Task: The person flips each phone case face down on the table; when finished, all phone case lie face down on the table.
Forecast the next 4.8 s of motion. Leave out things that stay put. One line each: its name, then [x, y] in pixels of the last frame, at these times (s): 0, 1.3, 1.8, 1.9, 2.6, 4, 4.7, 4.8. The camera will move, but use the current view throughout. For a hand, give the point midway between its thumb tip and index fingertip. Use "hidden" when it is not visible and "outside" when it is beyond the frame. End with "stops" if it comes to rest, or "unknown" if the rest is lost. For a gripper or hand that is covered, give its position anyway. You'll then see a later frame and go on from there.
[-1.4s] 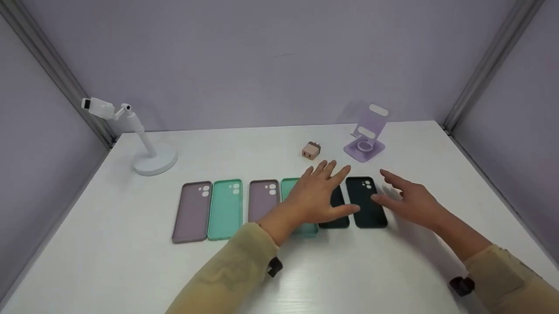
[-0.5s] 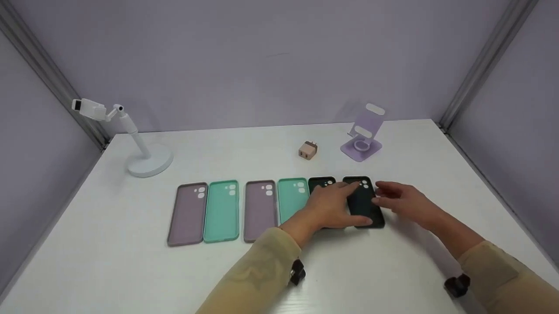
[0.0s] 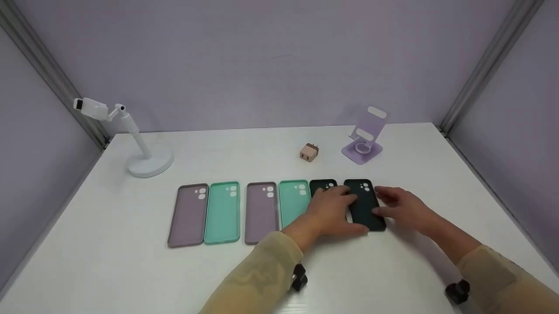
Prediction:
left hand: [362, 209] [371, 203] [373, 196] [373, 197] [371, 197] [373, 196] [368, 193] [367, 193]
right hand: [373, 196] [377, 190] [381, 189] [382, 189] [380, 187] [371, 188] [367, 191] [366, 192]

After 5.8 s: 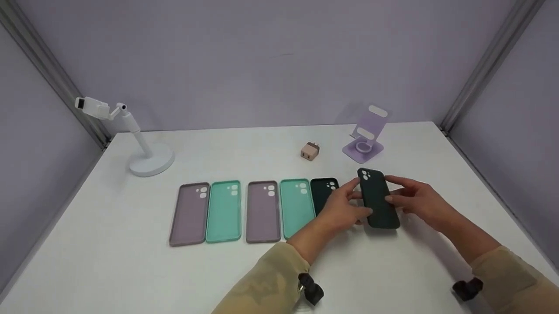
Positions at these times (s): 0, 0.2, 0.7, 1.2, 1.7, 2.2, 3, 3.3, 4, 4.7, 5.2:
left hand: [366, 191] [368, 193] [373, 193] [372, 195] [372, 197] [373, 196] [369, 195] [352, 188] [326, 195] [324, 200] [324, 203]
right hand: [384, 185] [387, 184] [391, 186] [391, 191] [392, 191] [391, 192] [387, 195] [386, 195] [354, 190] [343, 198] [341, 200]

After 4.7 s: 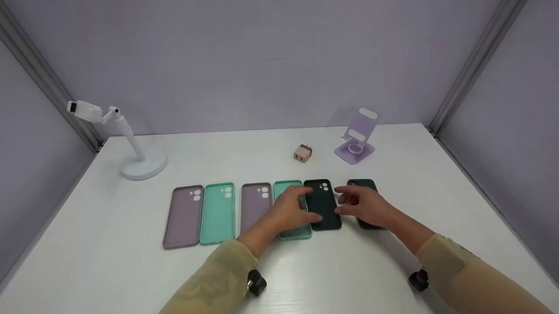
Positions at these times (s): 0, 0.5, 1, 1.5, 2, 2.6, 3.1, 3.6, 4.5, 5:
dark green phone case: [322, 205] [322, 205] [322, 205] [324, 204] [327, 202] [335, 202] [335, 202] [333, 201] stops
left hand: [317, 201] [317, 204] [317, 204] [316, 204] [320, 197] [337, 198] [335, 199] [336, 198] [334, 196] [332, 194]
right hand: [335, 198] [334, 201] [333, 201] [337, 199] [340, 194] [348, 193] [344, 193] [338, 190] [332, 188] [334, 186]

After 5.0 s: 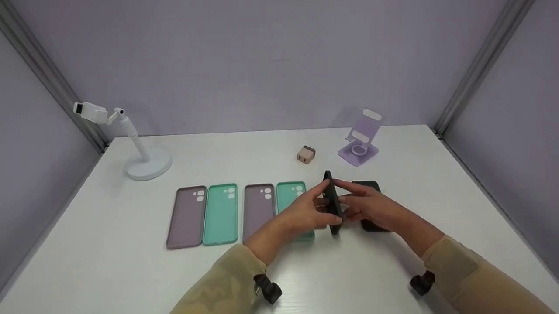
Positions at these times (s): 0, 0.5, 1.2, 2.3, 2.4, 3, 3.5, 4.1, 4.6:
left hand: [335, 196] [329, 186] [325, 187] [322, 190] [322, 190] [321, 193] stops
right hand: [337, 188] [333, 191] [331, 193] [346, 188] [346, 188] [346, 191] [344, 193] stops

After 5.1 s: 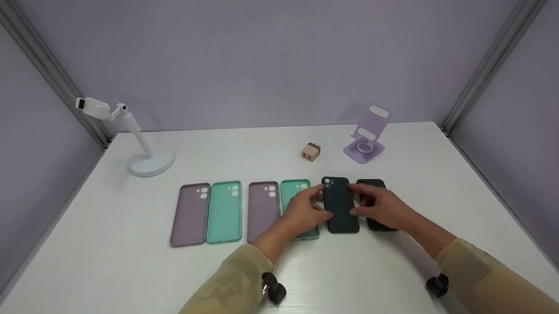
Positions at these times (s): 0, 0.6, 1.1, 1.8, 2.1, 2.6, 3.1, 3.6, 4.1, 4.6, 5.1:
left hand: [327, 197] [327, 197] [317, 184] [289, 196] [290, 200] [291, 205] stops
right hand: [349, 196] [349, 196] [349, 187] [313, 198] [311, 201] [311, 206] stops

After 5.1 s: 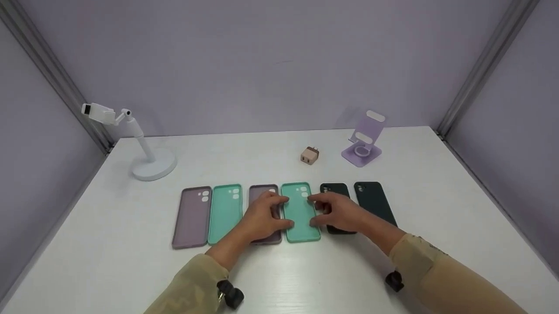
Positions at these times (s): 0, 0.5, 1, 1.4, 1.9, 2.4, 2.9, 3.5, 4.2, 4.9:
left hand: [292, 209] [291, 209] [292, 209] [292, 210] [289, 202] [303, 207] [304, 208] [306, 210] [312, 208] [307, 199]
right hand: [309, 209] [310, 209] [313, 201] [314, 199] [316, 199] [318, 200] [319, 199] [316, 199] [309, 197] [308, 193]

